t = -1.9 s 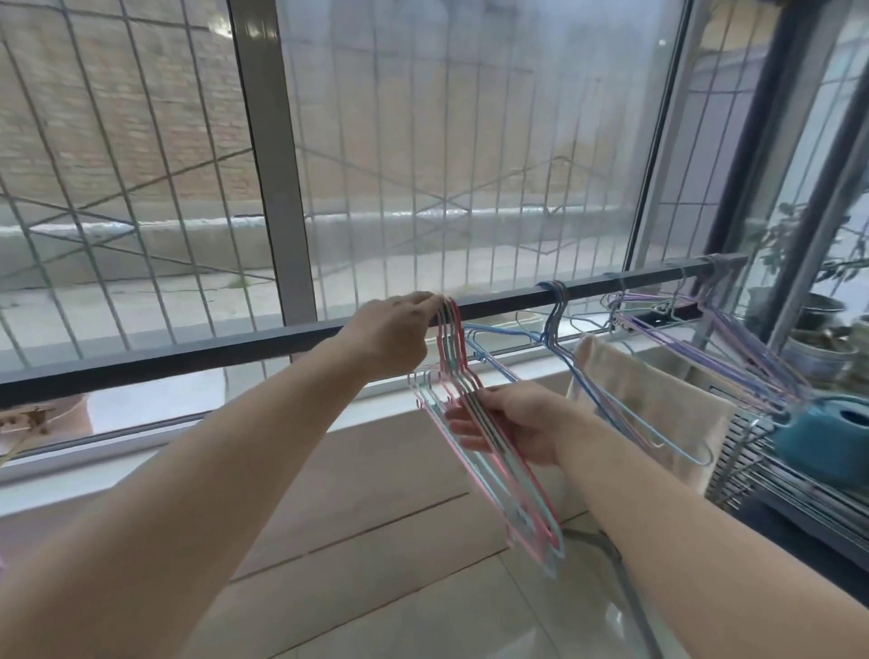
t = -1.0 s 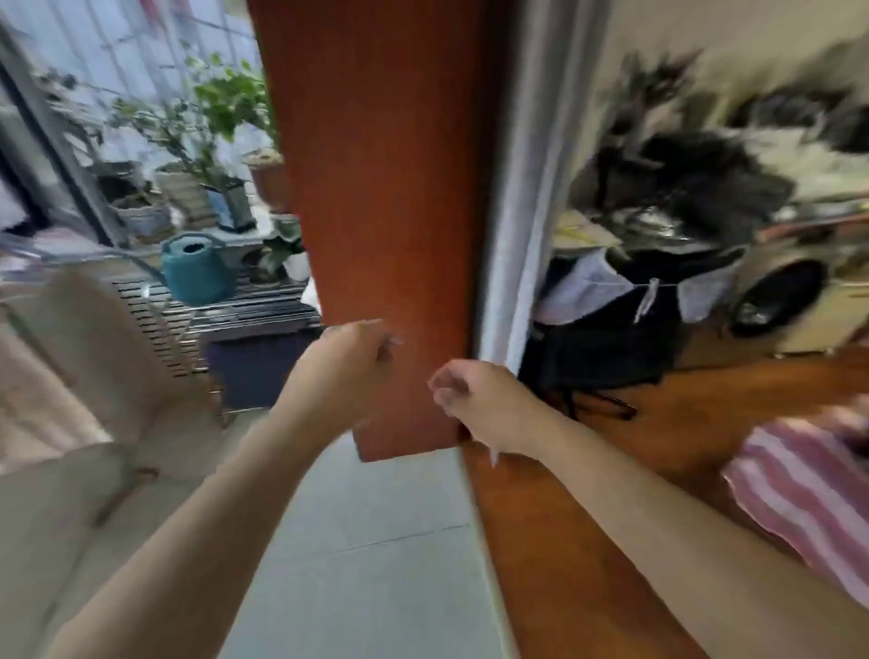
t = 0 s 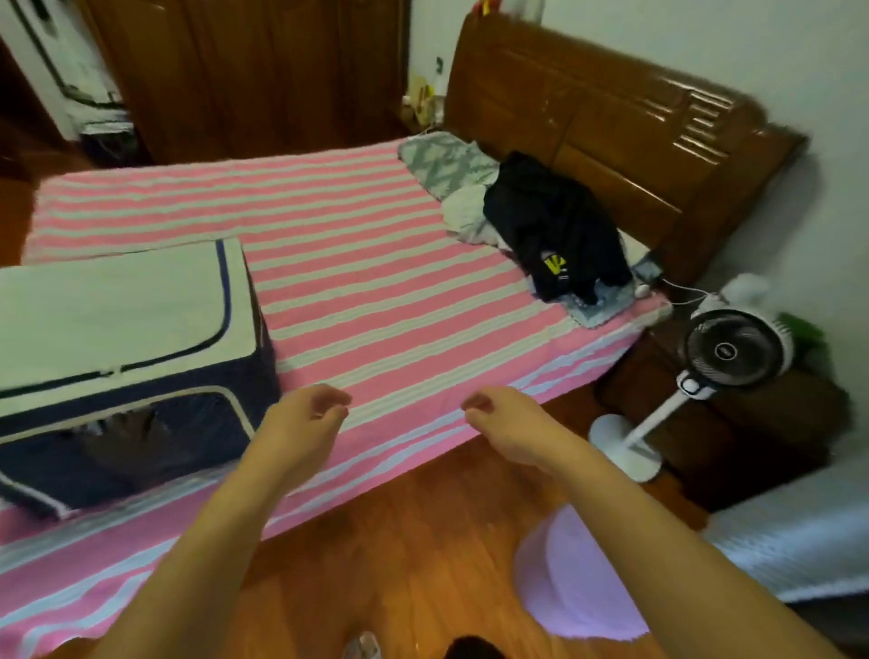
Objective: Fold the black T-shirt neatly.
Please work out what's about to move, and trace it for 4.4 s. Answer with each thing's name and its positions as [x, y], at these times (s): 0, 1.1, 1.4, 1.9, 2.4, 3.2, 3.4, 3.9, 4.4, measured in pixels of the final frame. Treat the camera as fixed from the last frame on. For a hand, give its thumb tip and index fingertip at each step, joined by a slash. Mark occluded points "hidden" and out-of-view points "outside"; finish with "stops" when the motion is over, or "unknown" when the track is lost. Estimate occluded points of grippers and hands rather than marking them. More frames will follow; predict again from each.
black T-shirt with small chest logo: [557, 217] [557, 217] [557, 217] [557, 217] [579, 190] [563, 180] [529, 195] [455, 264] [426, 333]
left hand: [342, 401]/[355, 397] [459, 229]/[464, 232] [485, 226]/[491, 230] [534, 217]/[538, 217] [583, 206]/[576, 203] [596, 114]/[584, 122] [568, 118]/[555, 124] [411, 201]/[413, 208] [446, 321]/[443, 325]
right hand: [469, 409]/[464, 405] [538, 235]/[533, 240] [554, 243]/[549, 246] [587, 234]/[583, 233] [601, 187]/[593, 185] [572, 185]/[581, 157] [543, 171]/[537, 163] [498, 155]/[498, 164] [481, 252]/[473, 249]

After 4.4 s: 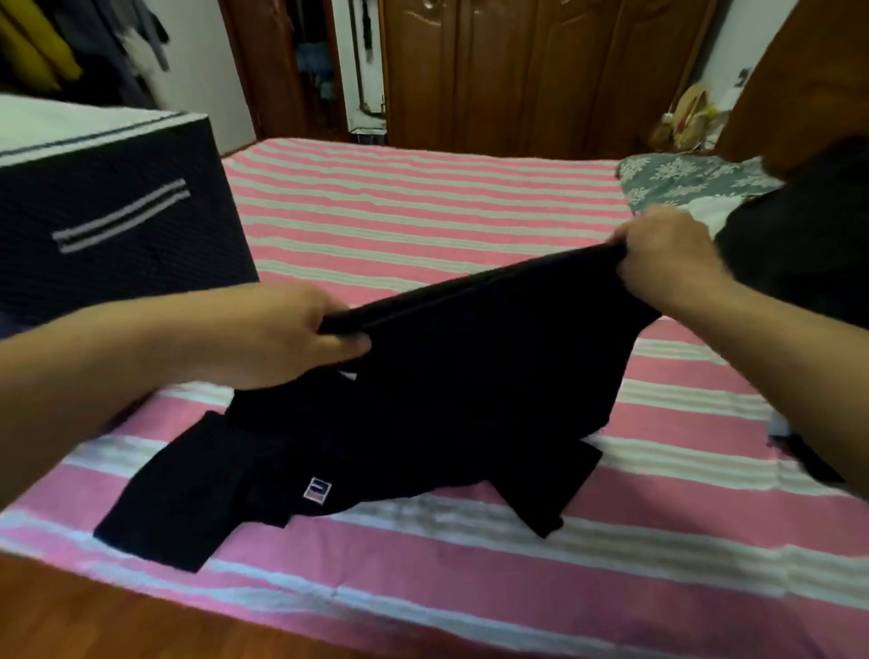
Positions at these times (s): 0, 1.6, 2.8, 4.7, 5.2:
black T-shirt with small chest logo: [441, 394] [429, 344] [457, 429] hidden hidden
left hand: [367, 355]/[361, 364] [480, 88]/[435, 22] [348, 615]/[354, 596] unknown
right hand: [630, 258]/[614, 250] [731, 298]/[716, 301] [582, 609]/[577, 595] unknown

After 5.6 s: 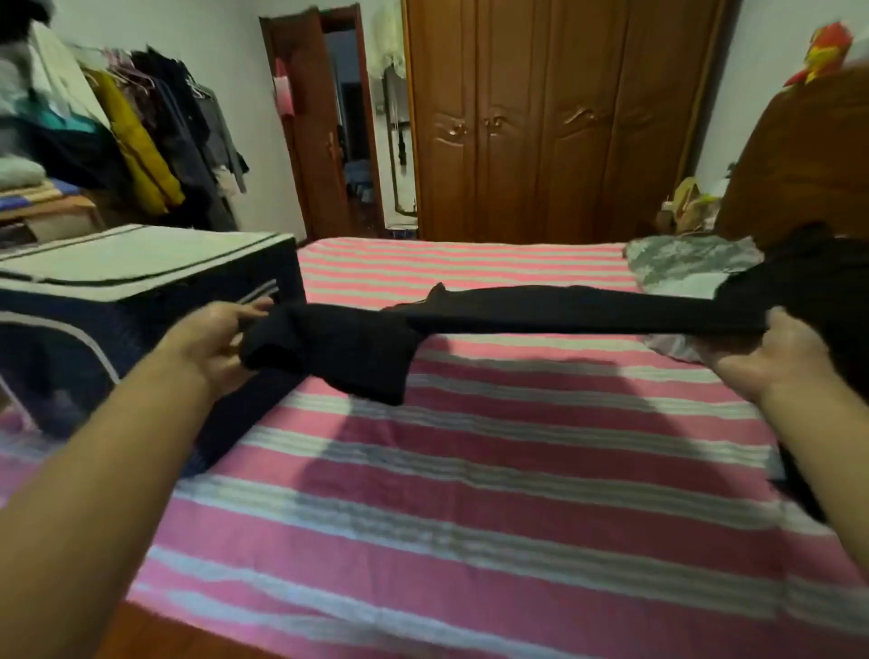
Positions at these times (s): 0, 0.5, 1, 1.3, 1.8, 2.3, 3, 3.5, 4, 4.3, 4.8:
black T-shirt with small chest logo: hidden [500, 461] [495, 470] [487, 475] [492, 469] [507, 471] [511, 478] [522, 512] [525, 468] [514, 428] [504, 421]

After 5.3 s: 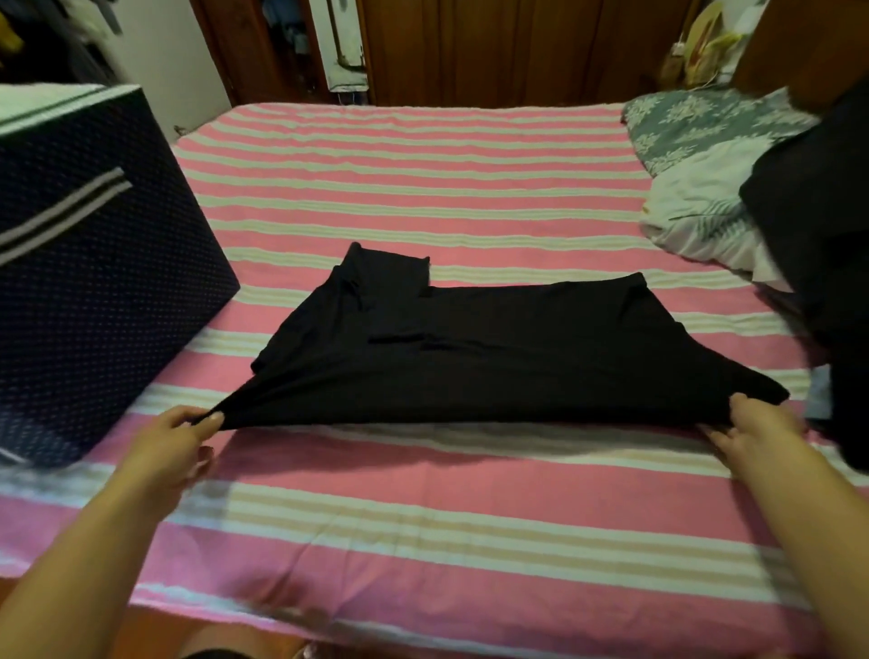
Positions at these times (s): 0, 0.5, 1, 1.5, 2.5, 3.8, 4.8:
black T-shirt with small chest logo: [489, 356] [495, 376] [510, 447] [516, 470] [521, 471] [506, 467] [496, 460]
left hand: [224, 422]/[224, 424] [227, 446]/[224, 459] [216, 493]/[214, 517] [216, 550]/[216, 558] [282, 508]/[265, 479] [273, 587]/[295, 564] [239, 449]/[250, 426]
right hand: [726, 414]/[751, 403] [755, 435]/[760, 427] [840, 524]/[822, 503] [827, 530]/[840, 536] [439, 491]/[443, 434] [497, 530]/[466, 519] [464, 411]/[444, 396]

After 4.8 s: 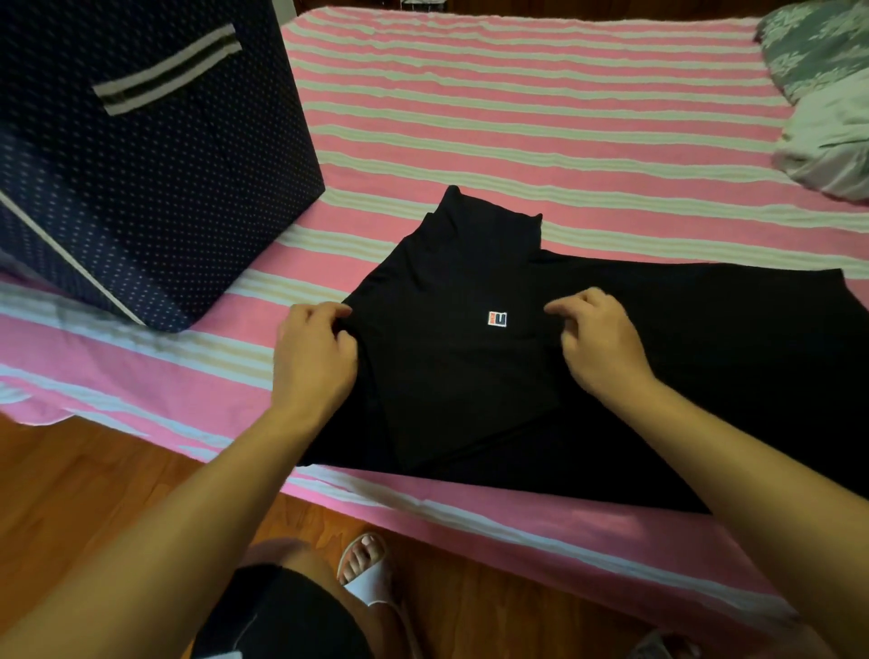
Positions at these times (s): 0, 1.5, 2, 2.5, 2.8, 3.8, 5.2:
black T-shirt with small chest logo: [604, 374] [610, 427] [605, 412] [599, 416] [596, 411] [595, 416] [701, 478]
left hand: [341, 330]/[350, 312] [281, 460]/[283, 450] [526, 394]/[517, 362] [550, 388]/[546, 363] [552, 397]/[541, 369] [572, 390]/[562, 364] [406, 315]/[428, 307]
right hand: [568, 324]/[546, 307] outside outside outside outside [755, 291]/[756, 277] outside

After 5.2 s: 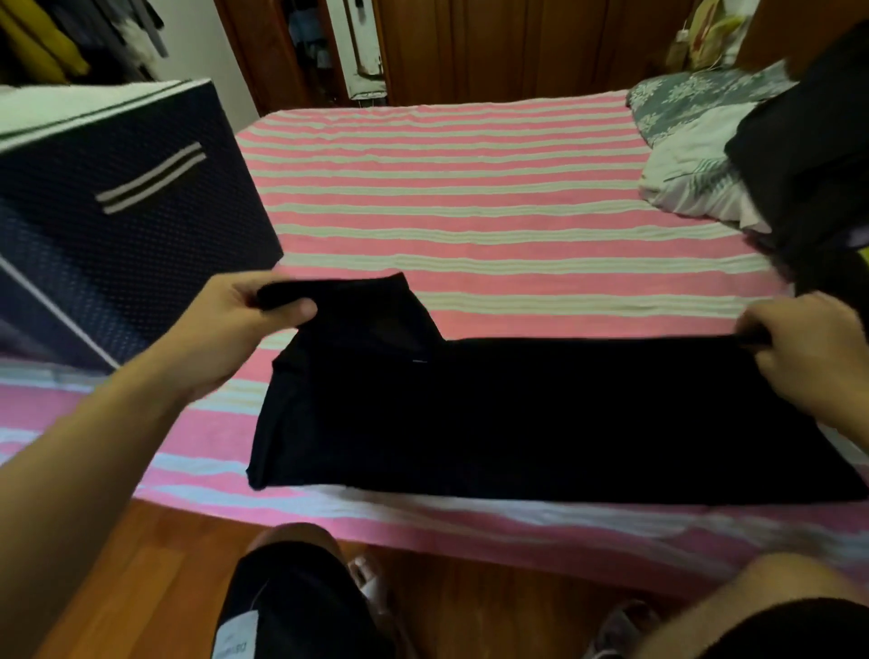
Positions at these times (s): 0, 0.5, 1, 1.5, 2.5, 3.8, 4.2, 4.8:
black T-shirt with small chest logo: [543, 408] [529, 447] [522, 446] [515, 454] [457, 439] [472, 435] [470, 429] [548, 442]
left hand: [316, 312]/[326, 304] [282, 475]/[296, 469] [312, 563]/[325, 555] [335, 459]/[345, 452] [279, 428]/[283, 456] [277, 402]/[255, 399] [282, 400]/[254, 408] [403, 372]/[406, 355]
right hand: [768, 362]/[754, 341] [817, 413]/[793, 393] [765, 500]/[743, 453] [405, 476]/[390, 457] [376, 377]/[395, 382] [341, 424]/[344, 379] [353, 432]/[358, 386] [532, 339]/[513, 341]

